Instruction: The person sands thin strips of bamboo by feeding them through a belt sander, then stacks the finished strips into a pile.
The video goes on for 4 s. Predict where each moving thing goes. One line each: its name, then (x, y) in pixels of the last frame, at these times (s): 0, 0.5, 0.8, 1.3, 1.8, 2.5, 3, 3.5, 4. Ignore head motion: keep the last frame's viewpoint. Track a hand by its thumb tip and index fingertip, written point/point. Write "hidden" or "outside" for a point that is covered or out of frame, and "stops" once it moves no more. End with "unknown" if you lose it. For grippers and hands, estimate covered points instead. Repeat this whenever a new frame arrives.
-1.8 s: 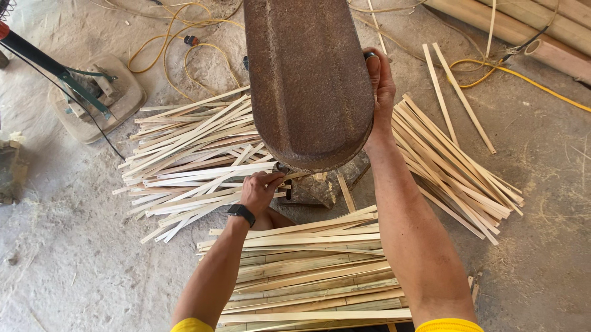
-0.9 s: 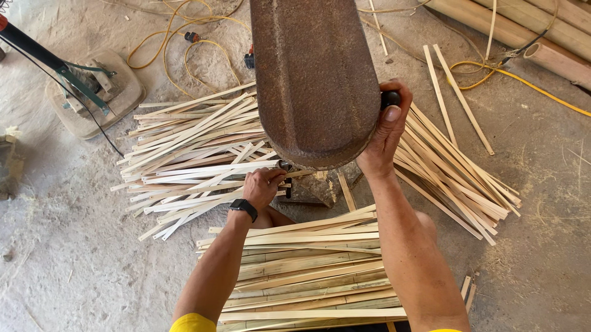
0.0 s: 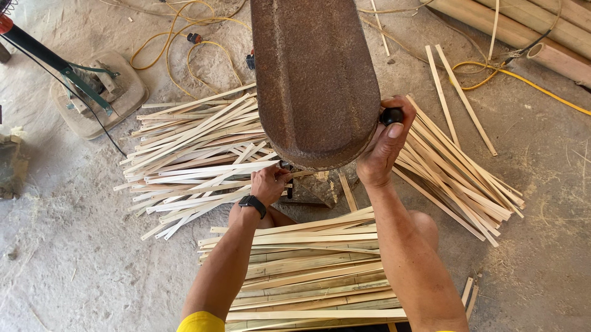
black ball-knob machine lever: (392, 116) (394, 122) (392, 135) (375, 58) (379, 54) (381, 55) (382, 64) (394, 110) (394, 128)
thin bamboo strip: (281, 177) (280, 179) (281, 178) (265, 179) hidden hidden hidden hidden hidden
thin bamboo strip: hidden hidden hidden hidden (318, 222) (275, 180) stops
left hand: (290, 174)/(287, 174) (290, 175)/(287, 176) (290, 175)/(286, 176) (278, 174)/(280, 175) (329, 221)/(327, 221) (284, 181)/(283, 176) (289, 177)/(289, 173) stops
right hand: (395, 129)/(385, 108) (397, 132)/(388, 112) (396, 145)/(388, 124) (380, 61)/(358, 61) (383, 61)/(364, 56) (386, 62)/(368, 55) (386, 74)/(366, 69) (397, 123)/(383, 106) (398, 139)/(389, 121)

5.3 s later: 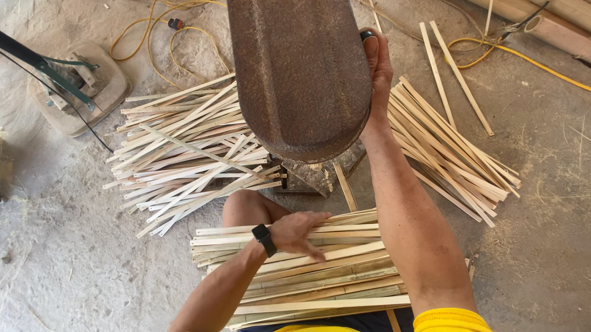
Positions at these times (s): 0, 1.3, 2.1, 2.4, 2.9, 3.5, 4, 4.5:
black ball-knob machine lever: (368, 37) (366, 38) (376, 63) (384, 93) (386, 115) (381, 65) hidden hidden
thin bamboo strip: hidden (273, 174) (272, 173) (272, 172) (272, 172) (273, 171) (247, 179) hidden
left hand: (322, 260)/(328, 216) (281, 173)/(281, 168) (284, 172)/(284, 166) (284, 171)/(284, 165) (284, 170)/(285, 165) (285, 170)/(285, 165) (273, 176)/(273, 172) (297, 188)/(296, 185)
right hand: (371, 46)/(353, 42) (370, 51)/(355, 40) (381, 78)/(358, 66) (387, 108)/(374, 83) (391, 128)/(380, 106) (388, 82)/(369, 76) (354, 58)/(341, 67) (349, 60)/(341, 70)

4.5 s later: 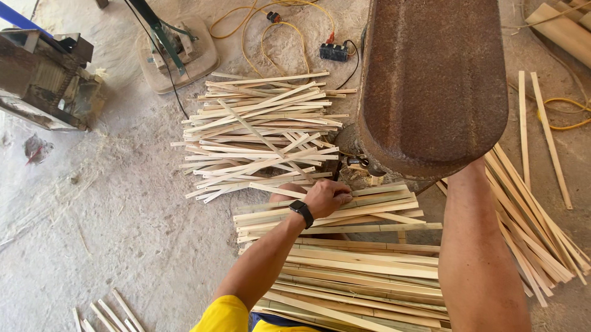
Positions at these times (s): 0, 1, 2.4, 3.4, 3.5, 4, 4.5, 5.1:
black ball-knob machine lever: hidden (502, 70) (497, 157) (500, 79) (502, 80) stops
thin bamboo strip: (332, 196) (313, 171) (317, 171) hidden hidden hidden hidden hidden
thin bamboo strip: hidden hidden hidden (351, 211) (347, 218) (353, 195) (330, 170) (327, 166)
left hand: (348, 194)/(348, 191) (331, 172)/(330, 169) (343, 170)/(336, 171) (369, 214)/(365, 207) (363, 222)/(360, 220) (355, 196)/(359, 191) (335, 174)/(332, 168) (333, 172)/(330, 167)
right hand: (461, 84)/(449, 92) (491, 81)/(480, 75) (499, 163)/(493, 149) (507, 83)/(485, 73) (508, 84)/(484, 76) (502, 84)/(481, 75) stops

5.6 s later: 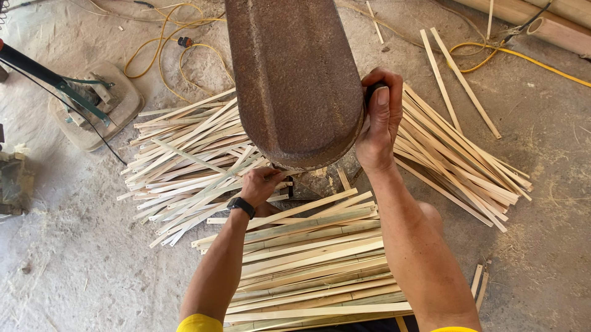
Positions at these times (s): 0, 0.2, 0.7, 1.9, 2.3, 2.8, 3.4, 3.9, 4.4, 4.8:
black ball-knob machine lever: (376, 92) (374, 95) (377, 104) (380, 136) (364, 52) (361, 52) (360, 53) (360, 53) (371, 75) (373, 76)
thin bamboo strip: (268, 175) (269, 174) (271, 173) (272, 173) (271, 174) (208, 165) stops
thin bamboo strip: hidden hidden hidden hidden (295, 209) (294, 208) (266, 184) (265, 179) stops
left hand: (283, 175)/(280, 172) (287, 171)/(278, 176) (290, 169)/(281, 173) (290, 170)/(280, 174) (292, 170)/(280, 175) (314, 206)/(309, 202) (284, 185)/(280, 179) (285, 177)/(280, 169) stops
right hand: (381, 94)/(365, 86) (380, 97)/(363, 91) (382, 107)/(369, 99) (384, 142)/(375, 127) (369, 57)/(350, 61) (366, 54)/(347, 56) (364, 57)/(346, 54) (363, 58)/(344, 56) (374, 77)/(355, 74) (377, 78)/(358, 75)

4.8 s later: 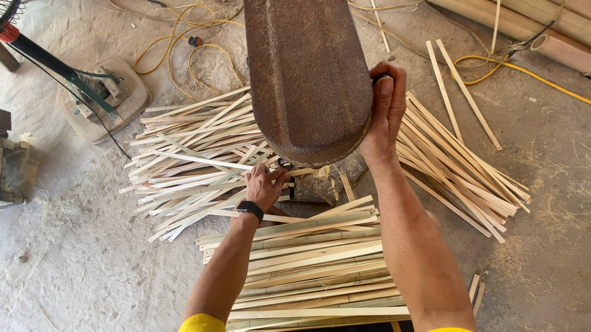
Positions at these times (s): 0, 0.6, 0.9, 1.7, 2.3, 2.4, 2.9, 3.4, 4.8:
black ball-knob machine lever: (381, 82) (386, 97) (385, 106) (386, 117) (386, 137) (385, 138) (367, 56) stops
thin bamboo strip: (270, 178) (269, 177) (270, 178) (274, 177) (274, 176) (273, 177) (246, 175) hidden hidden
thin bamboo strip: hidden hidden hidden hidden hidden hidden hidden (292, 220) (274, 174)
left hand: (289, 176)/(284, 171) (289, 175)/(283, 170) (289, 176)/(283, 171) (295, 171)/(291, 173) (295, 171)/(291, 174) (295, 172)/(290, 175) (270, 169)/(270, 168) (327, 225)/(327, 221) (292, 174)/(289, 171)
right hand: (386, 84)/(366, 81) (390, 100)/(373, 90) (391, 112)/(376, 100) (389, 124)/(379, 111) (390, 146)/(381, 129) (390, 145)/(382, 129) (371, 58)/(354, 65) (374, 58)/(354, 64) (372, 60)/(352, 60)

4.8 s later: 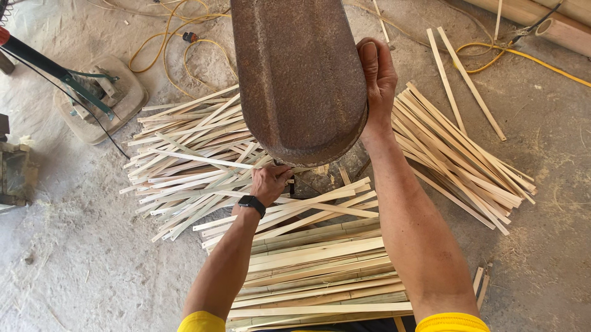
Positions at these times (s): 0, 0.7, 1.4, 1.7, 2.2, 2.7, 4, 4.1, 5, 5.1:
black ball-knob machine lever: (365, 49) (381, 76) (386, 117) (386, 129) (363, 48) (362, 48) (374, 70) (378, 73) (375, 111) (374, 114)
thin bamboo strip: (273, 173) (274, 173) (274, 173) (274, 173) (274, 174) (218, 142) (218, 142) (218, 142) hidden hidden
thin bamboo strip: hidden hidden hidden hidden (281, 206) (281, 204) (269, 174) (270, 173) (272, 176) (273, 176)
left hand: (292, 172)/(290, 169) (292, 172)/(291, 167) (294, 172)/(292, 169) (294, 172)/(292, 171) (292, 173)/(291, 172) (312, 203)/(309, 199) (284, 172)/(285, 169) (284, 172)/(284, 170) (281, 175)/(275, 171) (282, 176)/(276, 173)
right hand: (371, 55)/(350, 55) (387, 82)/(366, 77) (389, 127)/(380, 112) (391, 138)/(381, 123) (368, 49)/(348, 61) (367, 48)/(346, 57) (381, 77)/(359, 82) (384, 81)/(362, 84) (383, 127)/(351, 114) (380, 129)/(350, 118)

